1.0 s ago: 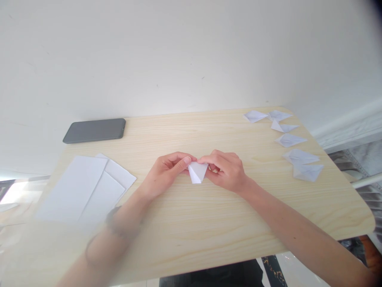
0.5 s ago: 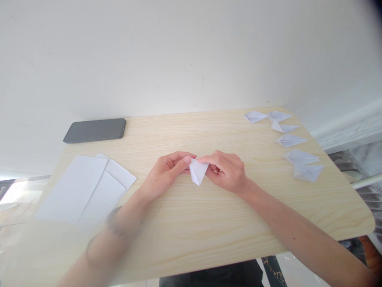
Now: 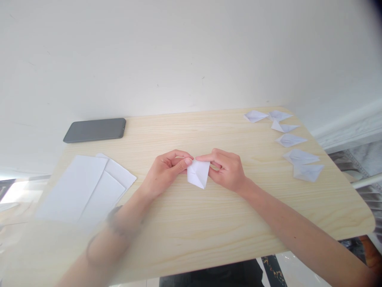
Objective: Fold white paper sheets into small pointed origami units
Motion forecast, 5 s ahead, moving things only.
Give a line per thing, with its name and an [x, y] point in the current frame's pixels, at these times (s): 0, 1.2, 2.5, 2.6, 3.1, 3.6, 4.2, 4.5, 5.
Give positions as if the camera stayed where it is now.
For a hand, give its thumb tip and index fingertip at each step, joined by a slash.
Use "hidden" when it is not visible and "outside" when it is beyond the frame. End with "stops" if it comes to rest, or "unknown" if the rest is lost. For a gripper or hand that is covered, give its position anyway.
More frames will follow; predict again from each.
folded white origami paper: [198, 174] [194, 169] [196, 164] [195, 164] [193, 165] stops
left hand: [192, 161]/[193, 161] [191, 157]/[188, 155] [194, 162]/[195, 162] [194, 161]/[195, 162] [189, 164]/[190, 156] [191, 169]/[189, 158] [190, 169]/[183, 167] [190, 170]/[179, 168] [191, 174]/[180, 168]
right hand: [205, 164]/[198, 162] [201, 159]/[201, 161] [203, 156]/[203, 161] [203, 155]/[203, 161] [201, 161]/[196, 158] [200, 162]/[193, 161] [202, 164]/[190, 156] [201, 164]/[190, 156] [203, 164]/[199, 163]

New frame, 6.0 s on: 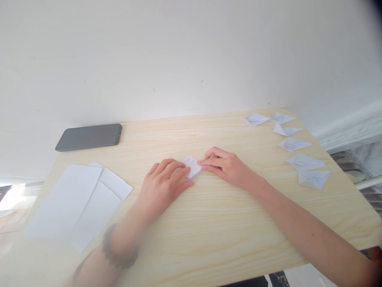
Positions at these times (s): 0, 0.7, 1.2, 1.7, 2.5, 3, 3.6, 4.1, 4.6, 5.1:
folded white origami paper: [192, 167] [192, 169] [192, 171] [193, 171] [191, 172] [192, 175] [192, 180] [192, 184] [194, 173] [192, 173]
left hand: [189, 181]/[190, 172] [183, 172]/[188, 167] [186, 169]/[185, 166] [187, 171]/[185, 161] [191, 173]/[192, 170] [192, 173]/[194, 173] [193, 176]/[194, 181] [191, 174]/[192, 182] [189, 174]/[193, 177] [185, 164]/[183, 164]
right hand: [205, 169]/[197, 165] [204, 165]/[202, 167] [198, 163]/[204, 168] [197, 163]/[200, 161] [199, 170]/[202, 169] [200, 169]/[205, 177] [199, 175]/[204, 181] [199, 177]/[206, 183] [203, 167]/[209, 177] [203, 178]/[210, 184]

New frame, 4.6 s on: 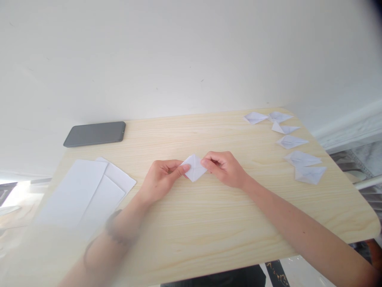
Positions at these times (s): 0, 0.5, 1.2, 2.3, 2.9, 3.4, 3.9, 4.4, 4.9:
folded white origami paper: [194, 167] [192, 167] [189, 164] [192, 162] [194, 161] [194, 168] [190, 163] [191, 159] [191, 160]
left hand: [189, 168]/[193, 172] [185, 159]/[184, 160] [191, 168]/[192, 166] [192, 172]/[189, 176] [189, 167]/[192, 168] [193, 172]/[192, 175] [184, 166]/[189, 162] [184, 167]/[188, 164] [185, 164]/[185, 161]
right hand: [203, 162]/[209, 172] [202, 173]/[210, 179] [201, 168]/[205, 172] [202, 169]/[212, 175] [201, 171]/[202, 174] [202, 167]/[206, 174] [204, 162]/[196, 161] [201, 165]/[198, 164] [200, 159]/[198, 159]

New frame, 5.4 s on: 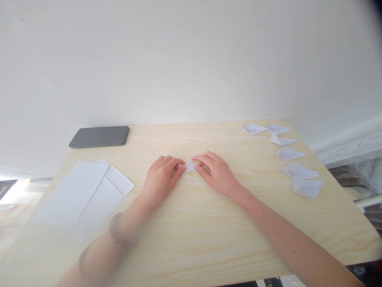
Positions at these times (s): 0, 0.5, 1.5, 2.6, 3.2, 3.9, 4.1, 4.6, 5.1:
left hand: [184, 168]/[185, 165] [185, 173]/[188, 169] [185, 174]/[189, 172] [189, 174]/[188, 173] [183, 164]/[182, 162] [184, 167]/[186, 159] [188, 172]/[189, 163] [187, 176]/[191, 163] [184, 175]/[179, 185]
right hand: [199, 166]/[192, 161] [198, 169]/[195, 167] [199, 172]/[195, 175] [198, 171]/[196, 174] [200, 170]/[202, 176] [195, 180]/[196, 179] [193, 180]/[195, 177] [198, 174]/[194, 169] [197, 174]/[196, 172]

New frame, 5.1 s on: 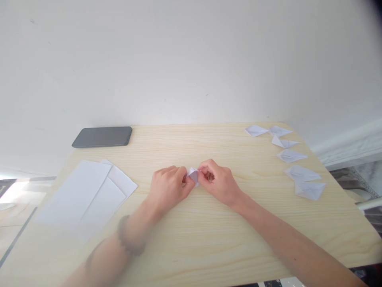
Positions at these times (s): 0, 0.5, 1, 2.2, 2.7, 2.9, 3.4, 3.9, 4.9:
folded white origami paper: [193, 175] [191, 175] [192, 176] [193, 174] [192, 179] [193, 180] [192, 166] [194, 167] [193, 171]
left hand: [187, 176]/[181, 186] [187, 177]/[182, 186] [188, 171]/[193, 174] [191, 174]/[193, 173] [194, 178]/[192, 180] [193, 175]/[195, 178] [183, 162]/[185, 162] [187, 174]/[193, 169] [190, 177]/[188, 176]
right hand: [200, 175]/[199, 172] [203, 177]/[198, 179] [203, 179]/[196, 180] [199, 174]/[196, 175] [197, 177]/[197, 177] [198, 174]/[198, 177] [206, 163]/[205, 165] [207, 164]/[206, 166] [199, 176]/[198, 173]

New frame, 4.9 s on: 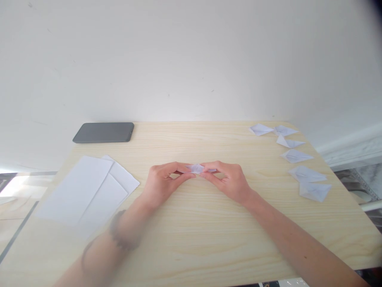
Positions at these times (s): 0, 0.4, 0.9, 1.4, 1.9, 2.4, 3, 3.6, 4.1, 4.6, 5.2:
left hand: [194, 175]/[192, 175] [192, 169]/[188, 159] [194, 180]/[201, 176] [193, 179]/[197, 176] [189, 174]/[194, 172] [189, 173]/[192, 170] [196, 176]/[195, 174] [192, 179]/[199, 176] [189, 174]/[191, 173] [189, 170]/[189, 171] [187, 167]/[188, 165]
right hand: [204, 174]/[202, 172] [205, 170]/[207, 169] [206, 168]/[204, 169] [203, 179]/[198, 176] [205, 175]/[201, 173] [207, 171]/[202, 168] [203, 179]/[200, 173] [205, 179]/[199, 177] [205, 173]/[200, 172] [207, 172]/[203, 168] [210, 166]/[202, 162]

